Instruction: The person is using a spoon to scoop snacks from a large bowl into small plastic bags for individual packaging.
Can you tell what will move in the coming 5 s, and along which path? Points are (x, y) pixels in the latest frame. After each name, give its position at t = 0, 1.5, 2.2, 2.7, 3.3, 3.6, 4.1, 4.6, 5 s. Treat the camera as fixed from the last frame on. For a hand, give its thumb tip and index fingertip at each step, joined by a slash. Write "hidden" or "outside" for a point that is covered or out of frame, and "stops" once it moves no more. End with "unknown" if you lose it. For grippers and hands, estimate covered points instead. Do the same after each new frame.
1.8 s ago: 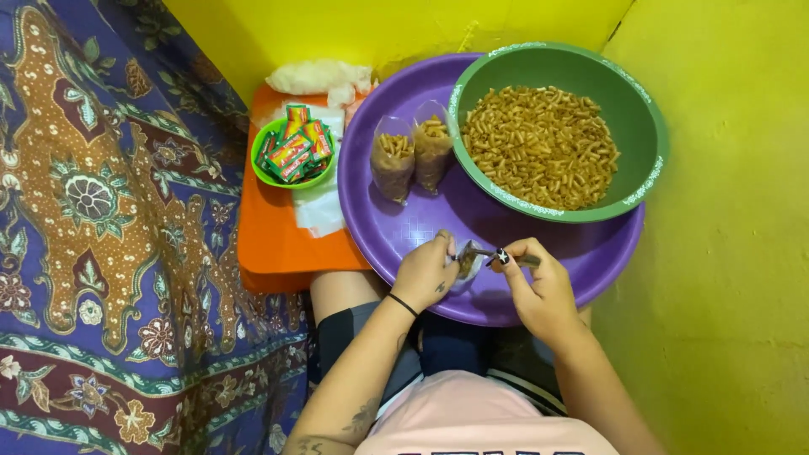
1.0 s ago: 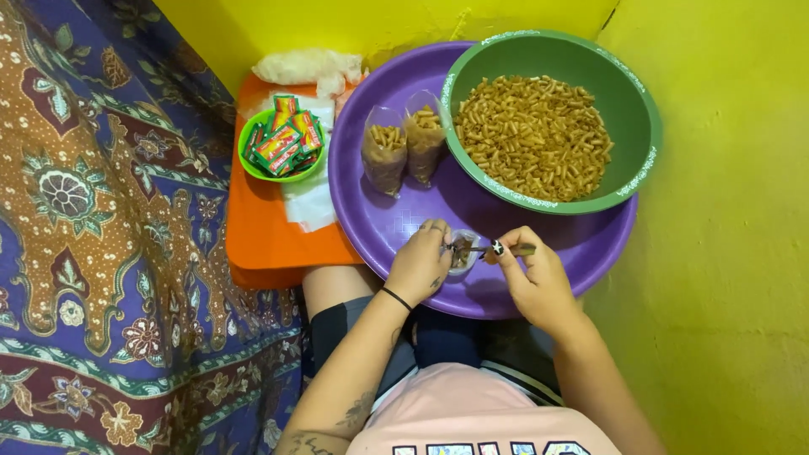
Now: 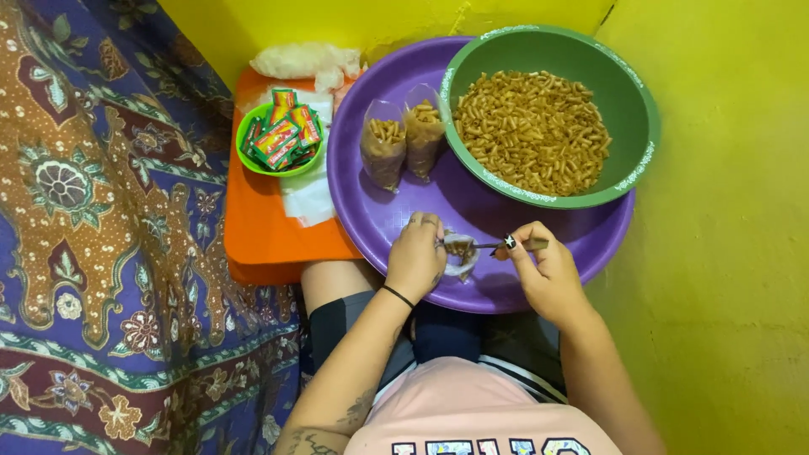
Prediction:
metal spoon: (494, 246) (496, 249) (495, 247) (492, 247) (600, 189) (583, 149) (553, 172) (582, 168) (520, 215)
small clear plastic snack bag: (459, 255) (461, 251) (457, 252) (454, 248) (453, 232) stops
left hand: (437, 246)/(438, 240) (445, 241)/(451, 236) (453, 248)/(454, 240) (444, 246)/(456, 235) (440, 235)/(450, 214) stops
right hand: (510, 245)/(506, 251) (511, 248)/(507, 255) (509, 247)/(503, 252) (508, 249)/(502, 254) (626, 182)/(620, 191) (613, 143)/(598, 151) (584, 161)/(569, 171) (633, 155)/(614, 163) (560, 193)/(549, 202)

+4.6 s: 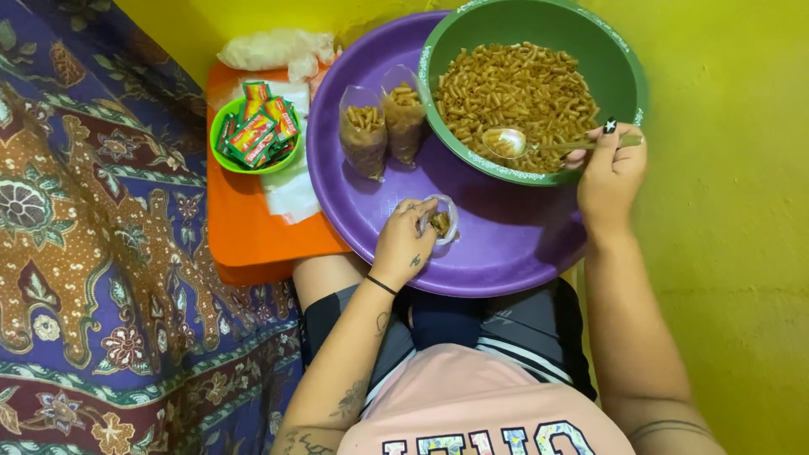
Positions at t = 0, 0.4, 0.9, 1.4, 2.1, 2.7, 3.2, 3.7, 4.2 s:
metal spoon: (564, 144) (504, 197) (463, 221) (472, 222) (476, 227) (478, 227) (476, 232) (474, 237) (482, 232)
small clear plastic snack bag: (441, 222) (440, 224) (441, 224) (446, 227) (445, 227) (448, 236) stops
left hand: (427, 228)/(434, 203) (427, 227)/(435, 201) (422, 229)/(427, 206) (434, 228)/(424, 226) (430, 235)/(446, 218) (427, 235)/(433, 232) (436, 237)/(443, 225) stops
right hand: (614, 126)/(597, 136) (543, 172)/(532, 182) (477, 226)/(467, 221) (487, 230)/(484, 233) (489, 231)/(485, 243) (494, 230)/(491, 241) (491, 234)/(489, 246) (484, 240)/(483, 250) (495, 237)/(492, 244)

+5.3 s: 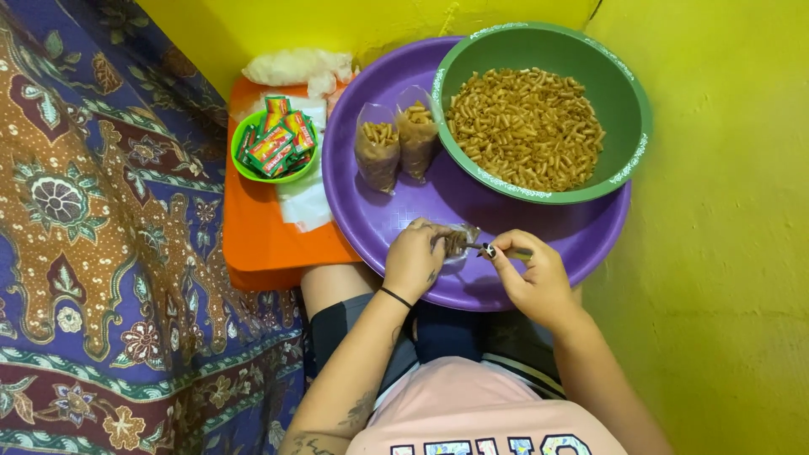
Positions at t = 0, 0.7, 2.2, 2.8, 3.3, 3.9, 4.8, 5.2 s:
metal spoon: (480, 246) (488, 241) (488, 238) (560, 149) (542, 173) (564, 171) (473, 235) (472, 240)
left hand: (440, 243)/(448, 234) (431, 246)/(449, 229) (431, 241)/(447, 222) (430, 243)/(445, 221) stops
right hand: (493, 250)/(490, 258) (500, 244)/(495, 254) (497, 241)/(493, 249) (594, 147)/(577, 151) (569, 165)/(555, 170) (603, 160)/(589, 165) (479, 240)/(475, 234) (484, 249)/(486, 247)

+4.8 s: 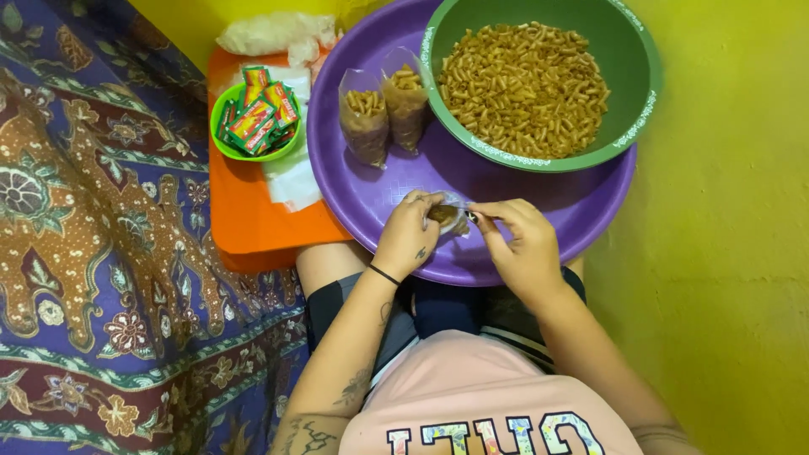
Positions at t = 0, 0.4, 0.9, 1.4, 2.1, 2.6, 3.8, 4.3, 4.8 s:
metal spoon: (470, 212) (469, 217) (472, 226) (475, 227) (483, 223) (480, 222) (481, 221) (475, 228) (476, 230)
left hand: (429, 221)/(442, 198) (425, 219)/(439, 195) (432, 217)/(441, 205) (420, 218)/(435, 200) (427, 222)/(427, 216) (436, 226)/(437, 221) stops
right hand: (476, 217)/(472, 211) (482, 227)/(484, 224) (481, 233)/(483, 233) (480, 231)/(485, 234) (489, 227)/(493, 230) (487, 228)/(491, 231) (488, 226)/(491, 229) (481, 231)/(484, 234) (483, 233)/(488, 235)

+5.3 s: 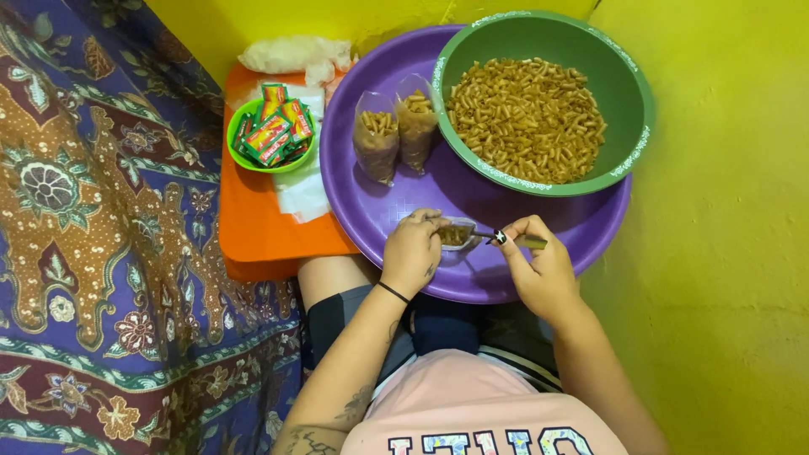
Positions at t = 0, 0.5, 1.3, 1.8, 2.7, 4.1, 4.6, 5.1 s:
metal spoon: (492, 235) (488, 236) (491, 240) (488, 246) (481, 247) (534, 162) (531, 168) (558, 161)
right hand: (503, 241)/(505, 244) (498, 242)/(500, 245) (501, 244)/(502, 248) (491, 249)/(494, 253) (487, 254)/(490, 256) (548, 158)/(544, 160) (545, 170)/(540, 167) (588, 150)/(574, 156)

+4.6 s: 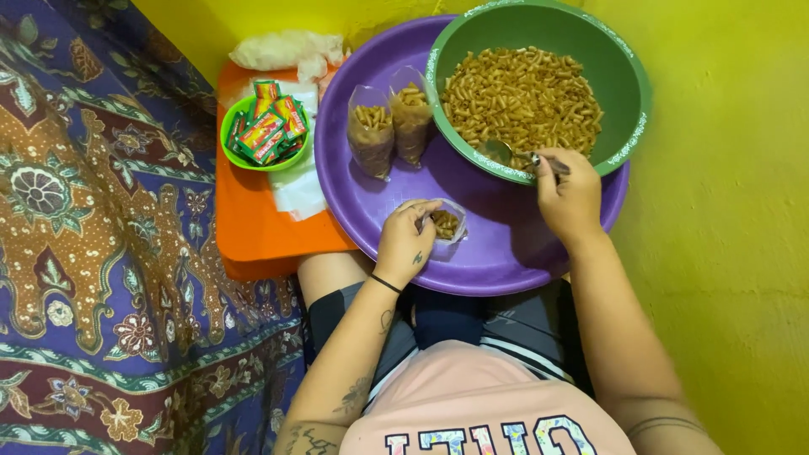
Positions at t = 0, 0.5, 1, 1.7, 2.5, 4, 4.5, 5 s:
metal spoon: (526, 158) (553, 149) (502, 206) (476, 223) (479, 227) (480, 229) (467, 235) (475, 230)
left hand: (427, 221)/(442, 206) (428, 223)/(442, 206) (428, 223)/(443, 206) (436, 229)/(441, 219) (429, 229)/(427, 219) (431, 229)/(433, 227) (423, 229)/(441, 220) (431, 225)/(426, 222)
right hand: (540, 159)/(535, 157) (583, 137)/(569, 144) (524, 193)/(515, 200) (485, 226)/(486, 232) (491, 231)/(491, 239) (484, 232)/(481, 241) (475, 241)/(473, 249) (486, 234)/(485, 240)

